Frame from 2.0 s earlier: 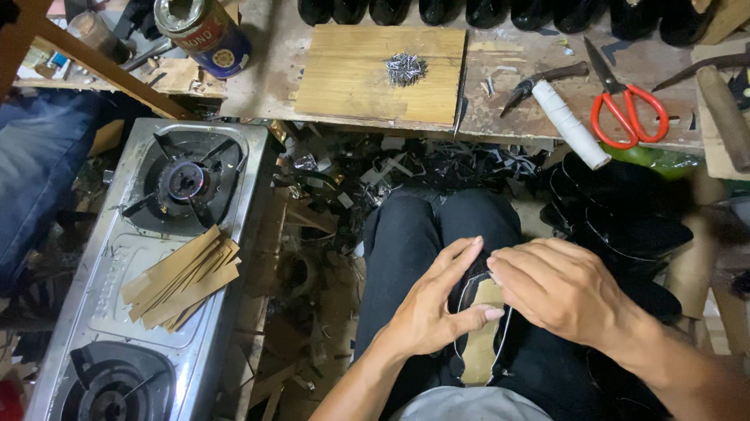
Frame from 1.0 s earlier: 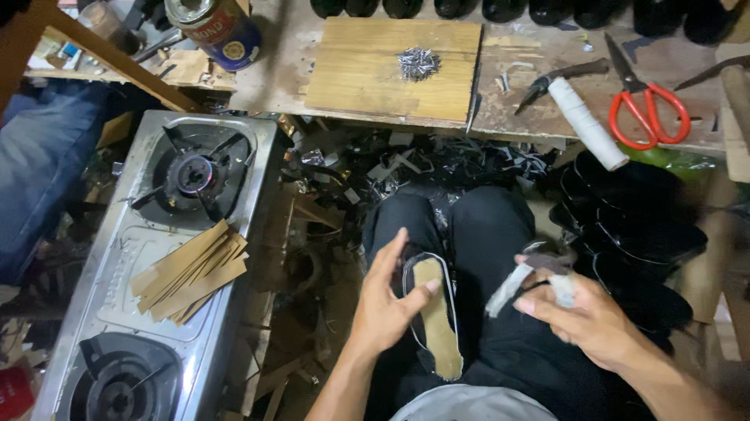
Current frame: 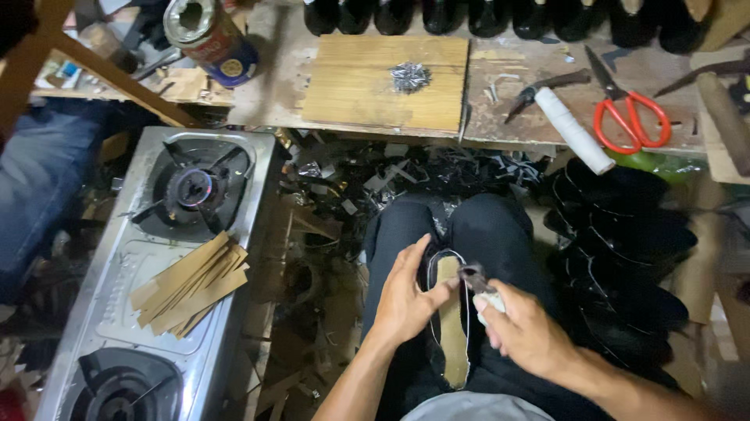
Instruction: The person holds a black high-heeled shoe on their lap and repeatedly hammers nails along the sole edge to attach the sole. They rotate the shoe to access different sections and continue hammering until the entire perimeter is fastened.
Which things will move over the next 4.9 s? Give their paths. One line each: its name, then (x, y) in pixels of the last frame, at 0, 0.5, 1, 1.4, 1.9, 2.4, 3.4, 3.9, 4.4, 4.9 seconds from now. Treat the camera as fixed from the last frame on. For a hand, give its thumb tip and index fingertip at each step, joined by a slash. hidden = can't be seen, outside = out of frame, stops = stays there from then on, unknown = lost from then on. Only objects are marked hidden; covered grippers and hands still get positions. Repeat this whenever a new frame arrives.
black high-heeled shoe on a wooden last with tan insole: (449, 316) (427, 316) (431, 312) (483, 309) (480, 301) (461, 305) (476, 312) (486, 306) (496, 303) (500, 326)
lasting pliers with white-wrapped handles: (485, 294) (445, 63) (473, 211) (532, 323) (533, 300) (490, 292) (540, 327) (530, 335) (544, 322) (572, 357)
left hand: (450, 284)/(424, 235) (425, 287)/(400, 242) (429, 280)/(397, 234) (489, 311)/(455, 251) (493, 301)/(461, 244) (470, 286)/(449, 234) (473, 318)/(470, 269) (494, 317)/(482, 259) (501, 323)/(499, 259) (498, 351)/(488, 264)
right hand: (476, 303)/(472, 299) (425, 67)/(427, 70) (465, 216)/(466, 230) (533, 339)/(522, 341) (530, 312)/(517, 311) (481, 297)/(480, 283) (535, 323)/(522, 341) (531, 345)/(508, 332) (540, 333)/(532, 336) (556, 364)/(549, 350)

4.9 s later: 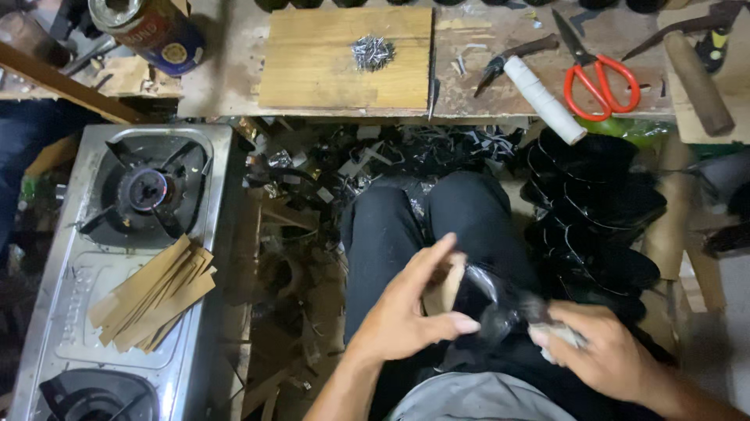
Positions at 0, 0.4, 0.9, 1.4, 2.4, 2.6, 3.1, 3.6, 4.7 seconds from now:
black high-heeled shoe on a wooden last with tan insole: (478, 306) (502, 360) (469, 327) (454, 293) (453, 297) (455, 299) (460, 301) (484, 319) (462, 264)
lasting pliers with white-wrapped handles: (551, 327) (572, 395) (532, 352) (497, 310) (503, 323) (498, 325) (505, 325) (550, 338) (488, 295)
left hand: (477, 332)/(463, 244) (479, 370)/(487, 330) (459, 320)/(465, 287) (459, 305)/(438, 239) (448, 310)/(451, 267) (451, 312)/(453, 265) (459, 316)/(463, 268) (498, 365)/(451, 283) (441, 270)/(436, 245)
right hand: (535, 336)/(528, 323) (555, 391)/(550, 361) (505, 348)/(509, 341) (487, 319)/(483, 312) (491, 322)/(487, 337) (494, 331)/(485, 345) (497, 334)/(492, 336) (535, 339)/(528, 345) (483, 316)/(479, 317)

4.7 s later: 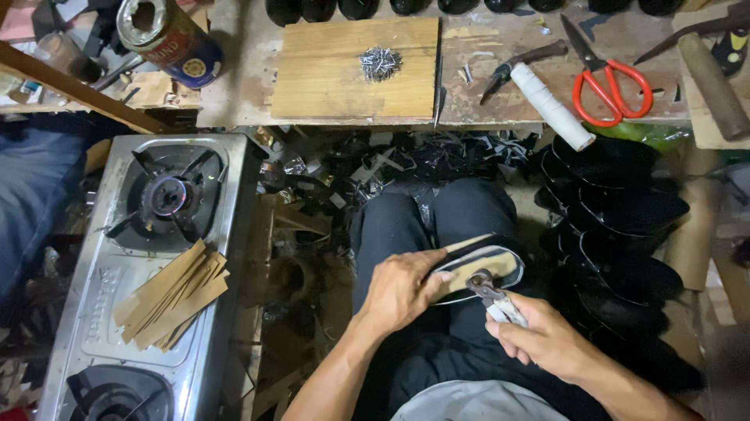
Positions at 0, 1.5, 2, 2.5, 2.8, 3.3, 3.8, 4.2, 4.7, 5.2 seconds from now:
black high-heeled shoe on a wooden last with tan insole: (469, 271) (455, 233) (452, 233) (454, 231) (449, 231) (447, 227) (438, 238) (443, 233) stops
lasting pliers with white-wrapped handles: (497, 303) (472, 256) (495, 259) (489, 245) (488, 245) (489, 240) (466, 297) (456, 286) (457, 277) (454, 284)
left hand: (448, 277)/(442, 252) (447, 235)/(446, 212) (456, 240)/(458, 212) (460, 229)/(455, 204) (451, 229)/(449, 201) (447, 229)/(446, 197) (394, 258)/(398, 234) (409, 274)/(407, 245) (404, 263)/(410, 240) (417, 252)/(419, 227)
right hand: (492, 325)/(488, 325) (481, 272)/(481, 248) (493, 270)/(481, 255) (501, 261)/(502, 233) (501, 259)/(498, 238) (485, 252)/(494, 251) (466, 301)/(456, 305) (468, 299)/(451, 273) (467, 288)/(454, 259) (457, 296)/(443, 286)

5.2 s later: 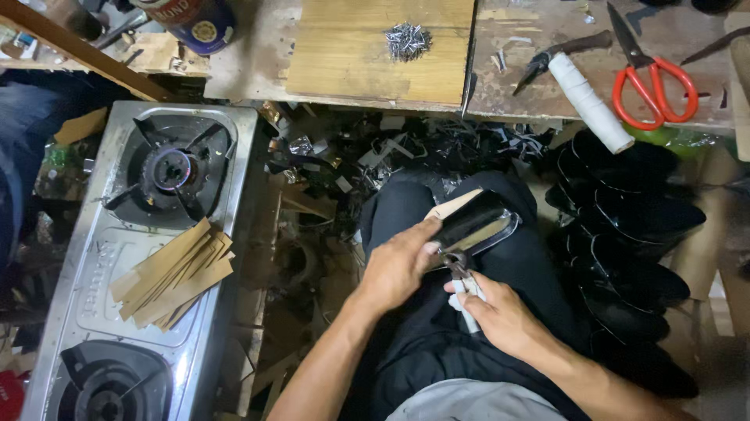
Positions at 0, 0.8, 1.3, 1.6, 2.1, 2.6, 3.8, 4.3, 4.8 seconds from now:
lasting pliers with white-wrapped handles: (464, 284) (461, 279) (456, 277) (456, 278) (465, 284) (467, 278) (502, 257) (491, 252) (463, 258)
left hand: (431, 250)/(435, 223) (428, 260)/(435, 234) (435, 252)/(434, 224) (436, 256)/(434, 225) (436, 260)/(437, 227) (441, 252)/(439, 224) (431, 249)/(434, 215) (431, 268)/(427, 212) (433, 267)/(429, 216)
right hand: (467, 297)/(453, 285) (486, 297)/(466, 258) (479, 298)/(465, 256) (478, 298)/(465, 257) (475, 300)/(468, 264) (481, 296)/(470, 256) (487, 260)/(496, 254) (487, 261)/(494, 255) (467, 269)/(484, 274)

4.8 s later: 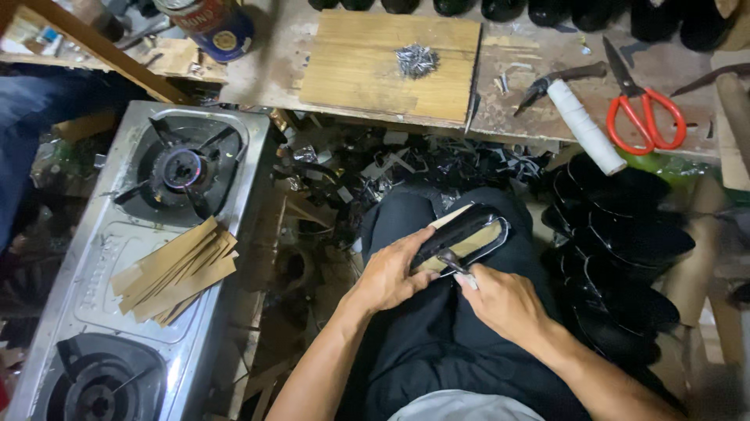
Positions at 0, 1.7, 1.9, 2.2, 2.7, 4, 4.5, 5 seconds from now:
black high-heeled shoe on a wooden last with tan insole: (455, 242) (438, 252) (438, 252) (438, 252) (450, 249) (455, 240) (460, 240) (464, 241)
lasting pliers with white-wrapped handles: (461, 271) (458, 285) (457, 287) (456, 290) (507, 287) (460, 292) (459, 290) (490, 276)
right hand: (464, 283)/(481, 288) (458, 297)/(473, 300) (457, 297)/(473, 301) (457, 300)/(470, 301) (495, 293)/(494, 273) (464, 307)/(464, 280) (460, 305)/(461, 289) (500, 294)/(486, 260)

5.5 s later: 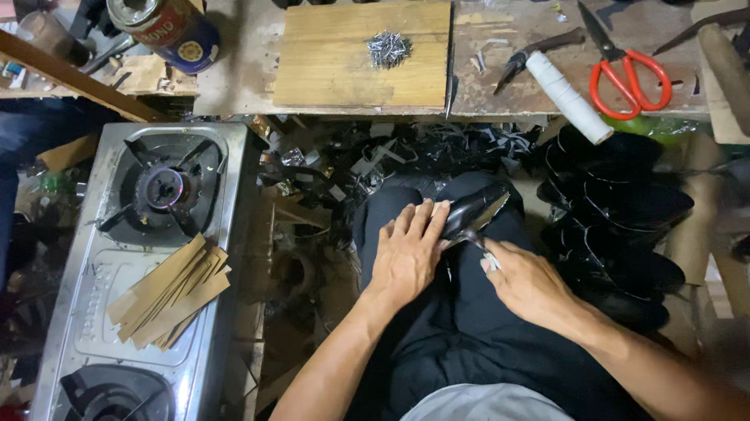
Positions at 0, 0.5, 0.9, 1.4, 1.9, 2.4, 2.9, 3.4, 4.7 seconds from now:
black high-heeled shoe on a wooden last with tan insole: (457, 220) (455, 221) (456, 220) (451, 216) (441, 215) (445, 216) (446, 231) (465, 302) (475, 303)
lasting pliers with white-wrapped handles: (484, 254) (499, 249) (508, 251) (491, 225) (474, 237) (473, 241) (544, 211) (542, 254) (498, 267)
left hand: (446, 244)/(444, 202) (455, 234)/(448, 188) (451, 231)/(449, 186) (418, 245)/(410, 207) (383, 242)/(389, 219) (385, 242)/(391, 218) (380, 246)/(392, 223) (425, 287)/(442, 232) (481, 279)/(476, 223)
right hand: (488, 269)/(482, 239) (499, 261)/(501, 247) (490, 248)/(497, 241) (490, 233)/(503, 243) (471, 249)/(488, 254) (464, 248)/(476, 251) (530, 224)/(528, 227) (535, 262)/(523, 255) (537, 300)/(507, 245)

